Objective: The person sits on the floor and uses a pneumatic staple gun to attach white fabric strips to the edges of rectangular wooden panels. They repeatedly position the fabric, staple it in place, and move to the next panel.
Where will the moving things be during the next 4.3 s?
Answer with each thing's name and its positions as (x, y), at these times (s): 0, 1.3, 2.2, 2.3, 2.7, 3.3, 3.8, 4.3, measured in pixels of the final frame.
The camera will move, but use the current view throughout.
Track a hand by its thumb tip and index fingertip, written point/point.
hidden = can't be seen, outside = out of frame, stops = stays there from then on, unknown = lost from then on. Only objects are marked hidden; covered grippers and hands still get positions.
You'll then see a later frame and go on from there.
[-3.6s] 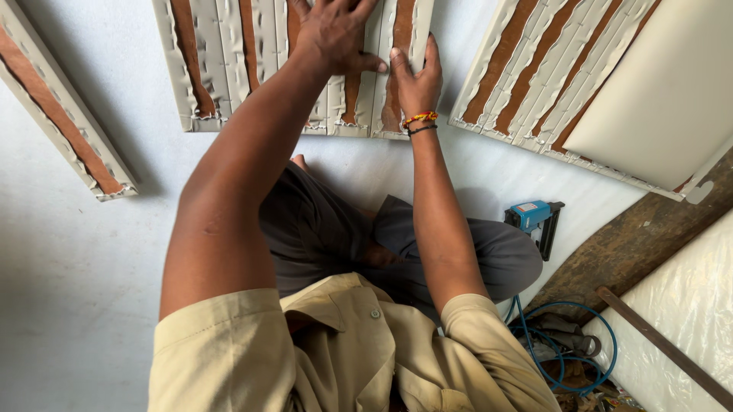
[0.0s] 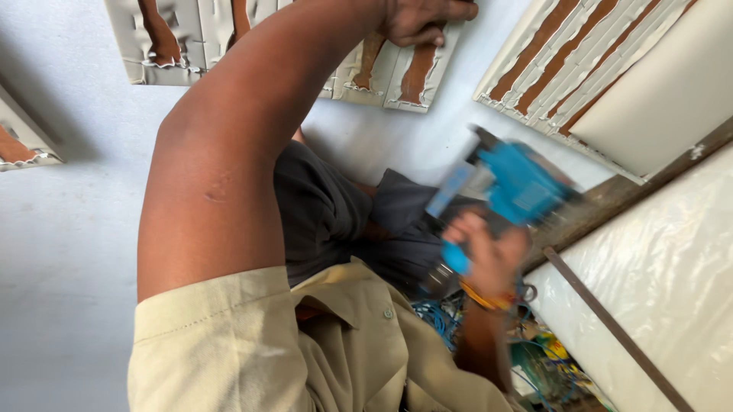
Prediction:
blue pneumatic staple gun: (504, 192) (426, 139) (449, 107) (450, 105) (443, 104) (466, 133) outside outside
left hand: (459, 40)/(488, 8) (455, 36)/(481, 12) (458, 35)/(478, 15) (458, 35)/(479, 15) (458, 36)/(479, 16) (456, 33)/(480, 15) (441, 29)/(467, 8) (447, 17)/outside
right hand: (474, 221)/(485, 210) (390, 159)/(390, 164) (406, 131)/(411, 125) (406, 129)/(410, 124) (402, 128)/(407, 126) (425, 151)/(434, 131) outside outside

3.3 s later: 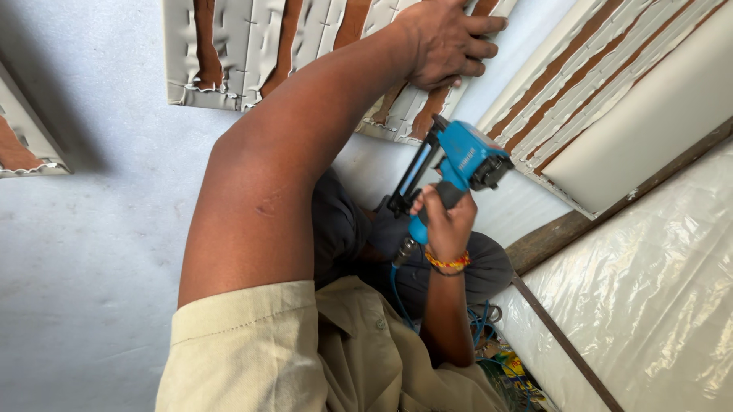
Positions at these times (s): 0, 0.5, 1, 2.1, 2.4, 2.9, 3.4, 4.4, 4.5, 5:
blue pneumatic staple gun: (456, 168) (562, 9) outside outside outside outside outside outside outside outside
left hand: (458, 85)/(478, 72) (447, 81)/(468, 65) (452, 72)/(494, 49) (463, 79)/(482, 71) stops
right hand: (429, 186)/(437, 168) (524, 48)/(527, 35) outside outside outside outside outside outside outside outside

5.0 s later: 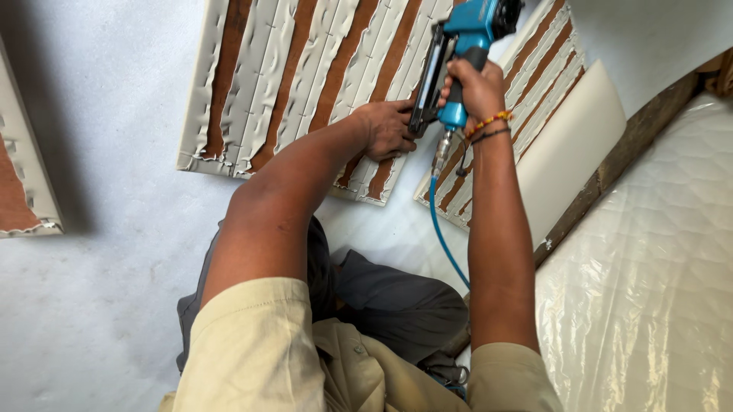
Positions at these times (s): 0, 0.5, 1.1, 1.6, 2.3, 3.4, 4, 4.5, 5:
blue pneumatic staple gun: (464, 51) (451, 86) (437, 93) (424, 146) (445, 176) hidden (446, 303) stops
wide panel of joined fabric-wrapped wooden slats: (321, 66) (321, 66) (321, 66) (321, 66) (321, 66) (321, 66) (321, 66) (321, 66) outside
narrow wooden slat with white fabric edges: (16, 166) (16, 166) (16, 166) (16, 166) (16, 166) outside (549, 174) (442, 167) (430, 159)
left hand: (400, 156)/(413, 151) (375, 154)/(395, 111) (373, 152)/(395, 109) (369, 153)/(390, 95) (369, 145)/(389, 90) (77, 174)/outside (407, 269)/(400, 232) (332, 220)/(337, 195) (155, 42)/(78, 13)
right hand: (452, 64)/(452, 68) (436, 102)/(436, 98) (424, 104)/(424, 109) (411, 161)/(412, 153) (433, 189)/(439, 186) (447, 280)/(453, 278) (432, 273)/(436, 240) (377, 228)/(378, 217) (374, 222)/(376, 212)

